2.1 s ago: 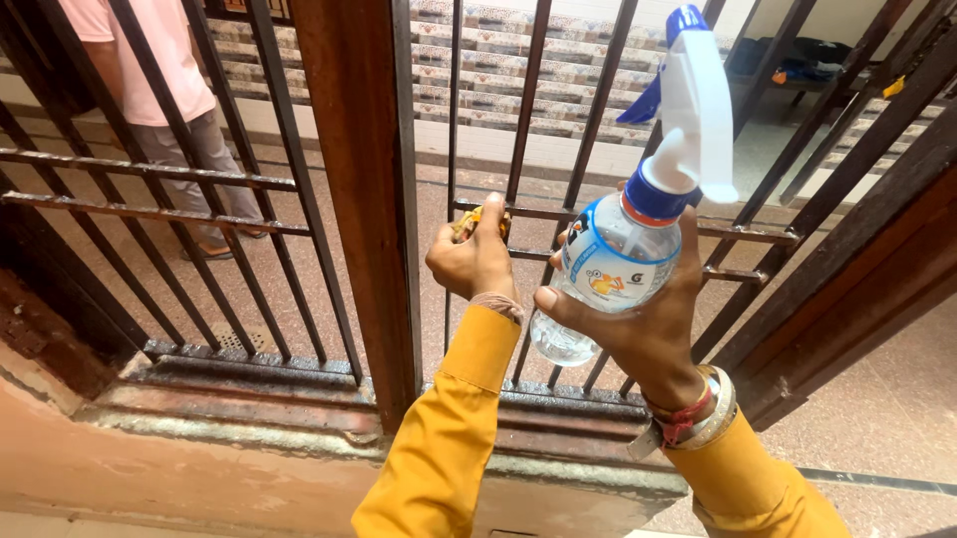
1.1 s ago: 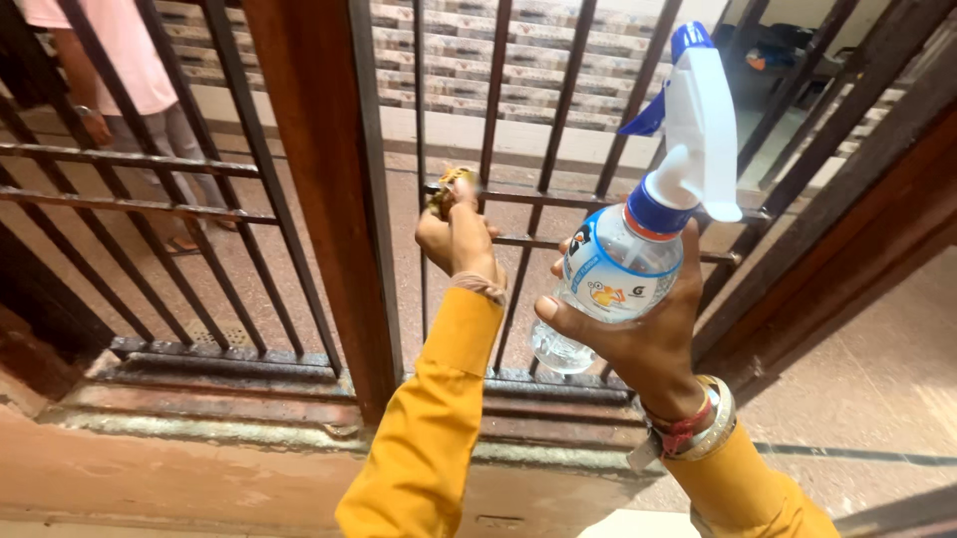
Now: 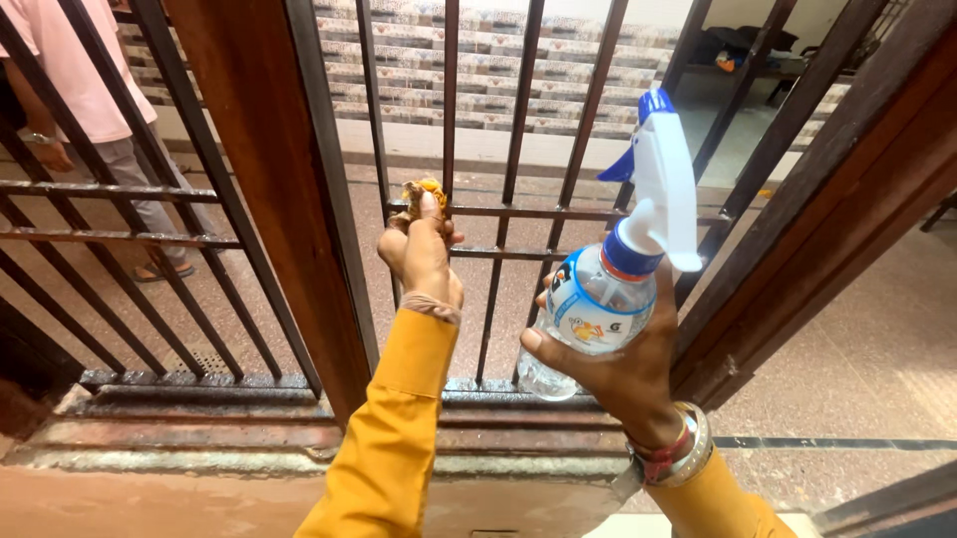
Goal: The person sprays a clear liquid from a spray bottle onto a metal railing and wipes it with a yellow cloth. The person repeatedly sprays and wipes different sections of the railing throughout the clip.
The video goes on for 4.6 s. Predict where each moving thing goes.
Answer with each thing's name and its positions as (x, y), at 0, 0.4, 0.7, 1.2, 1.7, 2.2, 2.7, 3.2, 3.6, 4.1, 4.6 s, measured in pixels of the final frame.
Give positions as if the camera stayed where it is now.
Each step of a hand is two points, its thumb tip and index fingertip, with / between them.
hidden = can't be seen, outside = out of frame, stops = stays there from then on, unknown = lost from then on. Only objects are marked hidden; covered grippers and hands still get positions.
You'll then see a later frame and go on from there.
clear spray bottle with blue and white trigger: (610, 287) (628, 294) (624, 304) (607, 250) (617, 80) (602, 87) (607, 78) (604, 84) (597, 91) (613, 130) (599, 226)
yellow cloth: (425, 200) (419, 199) (412, 207) (414, 232) (404, 216) (408, 211) (406, 217) (413, 221) (442, 264) (461, 229) (472, 220)
left hand: (426, 192)/(432, 200) (425, 191)/(422, 197) (417, 202)/(409, 204) (417, 218)/(416, 222) (404, 211)/(416, 216) (410, 210)/(420, 211) (414, 217)/(417, 213) (413, 230)/(414, 219) (442, 257)/(444, 247) (456, 214)/(467, 212) (463, 209)/(477, 193)
right hand: (527, 334)/(601, 245) (545, 338)/(614, 257) (545, 345)/(601, 276) (532, 282)/(593, 213) (542, 118)/(611, 55) (534, 129)/(593, 62) (544, 120)/(592, 55) (536, 124)/(589, 57) (535, 127)/(585, 65) (551, 166)/(604, 106) (551, 244)/(602, 193)

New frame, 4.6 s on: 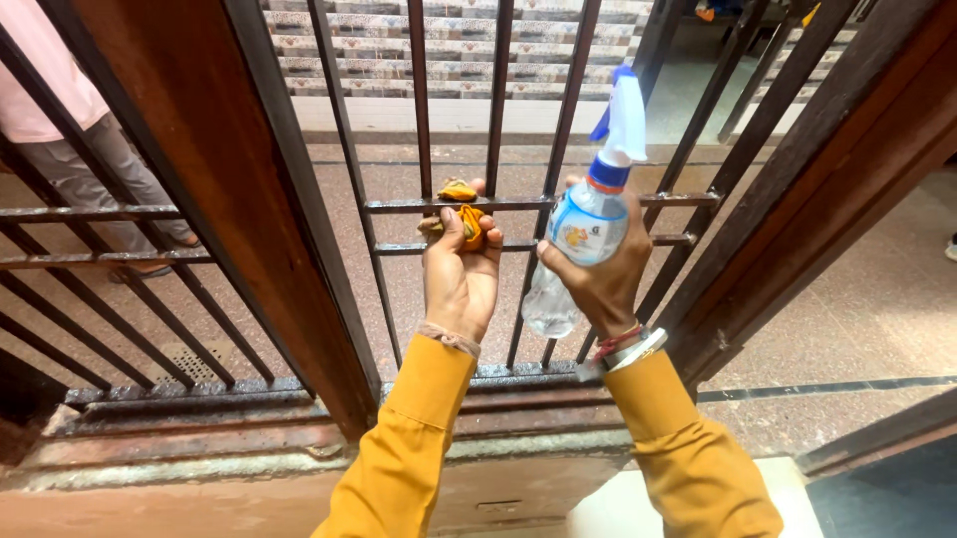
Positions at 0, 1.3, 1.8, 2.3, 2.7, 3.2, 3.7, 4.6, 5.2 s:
clear spray bottle with blue and white trigger: (589, 217) (578, 227) (579, 233) (570, 235) stops
yellow cloth: (456, 215) (455, 209) (461, 251) (455, 249) (461, 233) (452, 228) (450, 230) (444, 229) (486, 234)
left hand: (446, 205)/(460, 186) (443, 199)/(456, 185) (453, 236)/(457, 230) (459, 231)/(465, 233) (451, 222)/(463, 219) (456, 216)/(459, 218) (453, 227)/(445, 223) (438, 228)/(427, 225) (484, 245)/(480, 233)
right hand: (540, 238)/(591, 182) (534, 245)/(581, 193) (533, 249)/(582, 193) (532, 248)/(579, 196) (535, 250)/(581, 193) (532, 253)/(577, 193) stops

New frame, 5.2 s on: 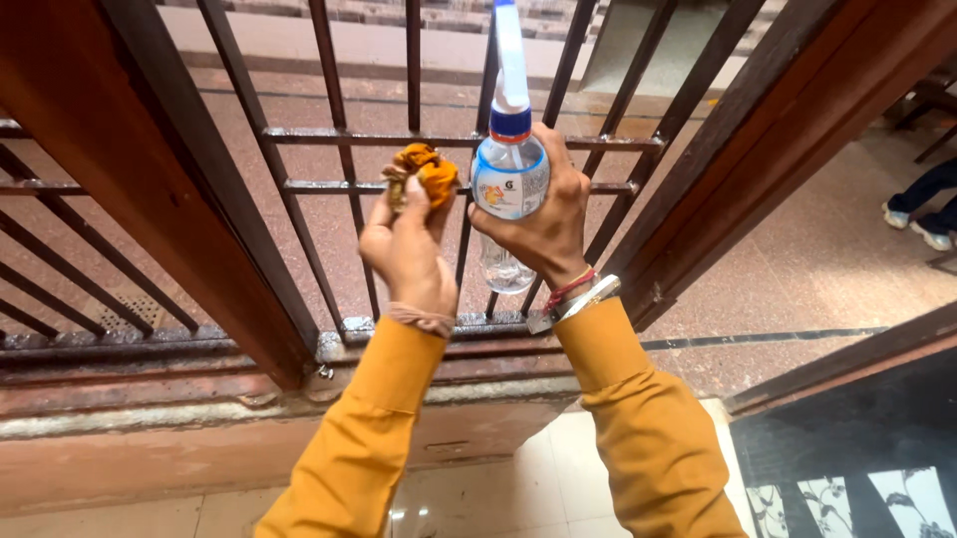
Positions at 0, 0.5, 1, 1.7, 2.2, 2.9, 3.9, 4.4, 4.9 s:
clear spray bottle with blue and white trigger: (510, 172) (521, 172) (520, 175) (520, 178) (524, 174) (525, 180) (522, 181) (523, 178) (551, 176)
yellow cloth: (422, 173) (460, 166) (463, 167) (467, 158) (464, 151) (461, 180) (454, 177) (449, 158) (458, 190)
left hand: (420, 186)/(416, 172) (458, 177)/(463, 166) (462, 179)/(467, 161) (467, 176)/(468, 167) (470, 159)/(468, 152) (448, 162)/(459, 164) (458, 153)/(461, 159) (452, 142)/(454, 143) (465, 181)/(471, 179)
right hand: (470, 198)/(512, 130) (479, 204)/(517, 133) (478, 207)/(515, 136) (481, 210)/(513, 136) (482, 207)/(516, 132) (479, 212)/(513, 133) (481, 214)/(518, 132) (485, 211)/(522, 127) (506, 213)/(540, 133)

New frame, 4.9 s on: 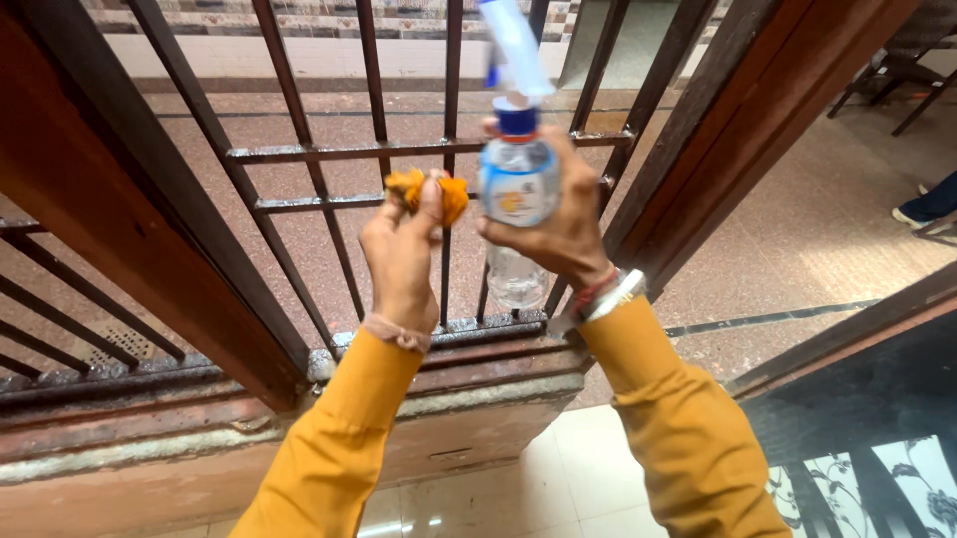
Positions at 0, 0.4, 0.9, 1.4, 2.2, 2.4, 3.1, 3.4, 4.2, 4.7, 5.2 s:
clear spray bottle with blue and white trigger: (517, 175) (587, 155) (586, 153) (587, 161) (591, 155) (590, 159) (585, 165) (584, 165) (588, 149) (593, 130) (582, 131)
yellow cloth: (428, 194) (473, 169) (486, 159) (499, 151) (475, 164) (478, 151) (487, 170) (476, 152) (475, 149) (486, 165) (484, 171)
left hand: (434, 185)/(441, 182) (487, 178)/(473, 160) (513, 159)/(494, 152) (500, 120)/(497, 130) (484, 165)/(485, 161) (484, 150)/(482, 150) (493, 177)/(486, 162) (481, 157)/(478, 144) (480, 156)/(480, 147) (487, 173)/(482, 155) (488, 180)/(487, 167)
right hand: (475, 215)/(503, 132) (536, 191)/(580, 118) (543, 200)/(572, 130) (542, 203)/(571, 133) (545, 198)/(567, 125) (548, 201)/(570, 126) (547, 201)/(568, 127) (548, 202)/(570, 125) (538, 181)/(584, 115) (540, 158)/(591, 99) (533, 160)/(588, 106)

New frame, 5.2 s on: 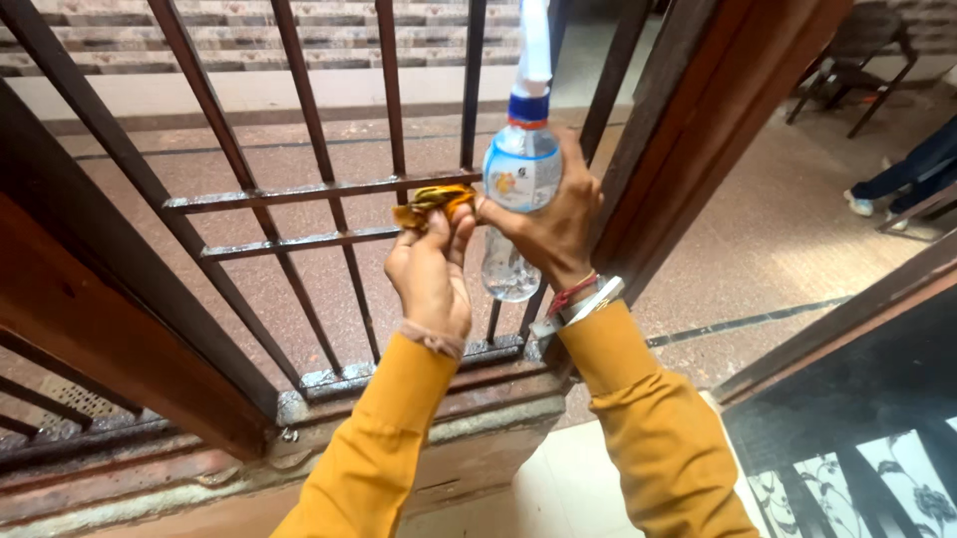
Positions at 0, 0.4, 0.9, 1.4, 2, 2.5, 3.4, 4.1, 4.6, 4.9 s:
clear spray bottle with blue and white trigger: (522, 163) (518, 170) (521, 174) (519, 179) (519, 179) (520, 183) (526, 185) (572, 182) (575, 188) (572, 190)
yellow cloth: (435, 205) (432, 201) (431, 191) (433, 186) (436, 209) (435, 210) (439, 187) (490, 184) (482, 195) (492, 199)
left hand: (439, 213)/(439, 200) (436, 211)/(435, 198) (430, 201)/(432, 190) (434, 200)/(434, 189) (436, 219)/(433, 208) (434, 214)/(432, 204) (447, 208)/(444, 197) (497, 195)/(497, 185) (486, 200)/(483, 193) (507, 218)/(504, 198)
right hand: (477, 194)/(525, 138) (476, 199)/(524, 148) (480, 206)/(522, 150) (478, 208)/(523, 153) (479, 211)/(520, 152) (480, 211)/(521, 147) (481, 214)/(522, 153) (523, 213)/(563, 148) (527, 226)/(562, 157) (524, 228)/(559, 158)

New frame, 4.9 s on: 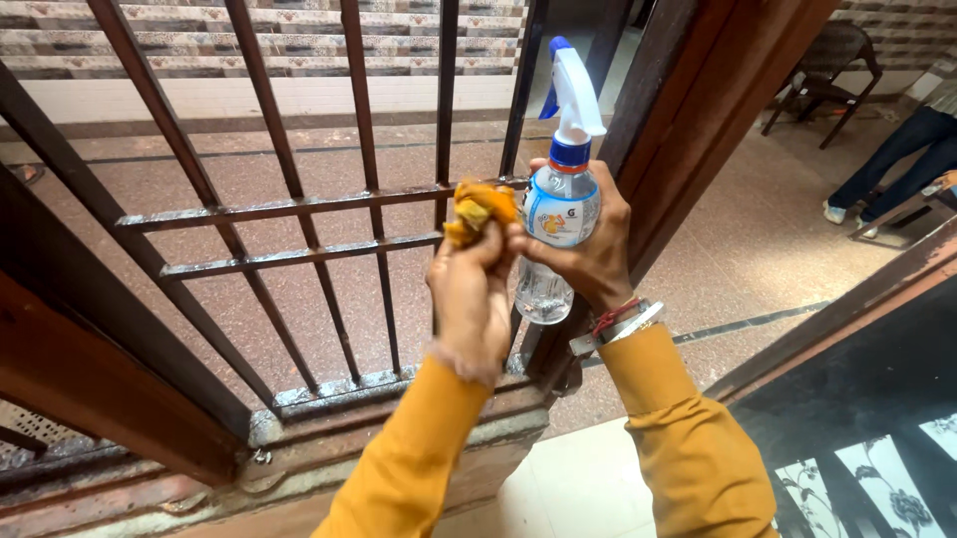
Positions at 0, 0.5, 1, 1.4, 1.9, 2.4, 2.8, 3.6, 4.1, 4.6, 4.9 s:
clear spray bottle with blue and white trigger: (561, 202) (574, 201) (598, 189) (603, 183) (621, 181) (630, 180) (591, 196) (571, 217) (579, 231) stops
yellow cloth: (480, 211) (467, 189) (513, 207) (507, 223) (518, 224) (518, 221) (377, 276) (410, 205) (390, 208) (421, 198) (423, 204)
left hand: (496, 229)/(492, 209) (475, 203)/(474, 195) (522, 212)/(527, 207) (514, 232)/(516, 222) (521, 229)/(526, 215) (521, 234)/(525, 216) (386, 287)/(371, 275) (417, 221)/(413, 201) (422, 228)/(417, 216) (428, 203)/(416, 213) (420, 202)/(421, 195)
right hand: (513, 240)/(547, 170) (528, 240)/(559, 162) (544, 236)/(583, 152) (545, 224)/(587, 139) (564, 214)/(611, 130) (569, 219)/(619, 141) (533, 234)/(580, 158) (513, 253)/(558, 175) (522, 266)/(566, 185) (521, 273)/(569, 190) (522, 277)/(571, 194)

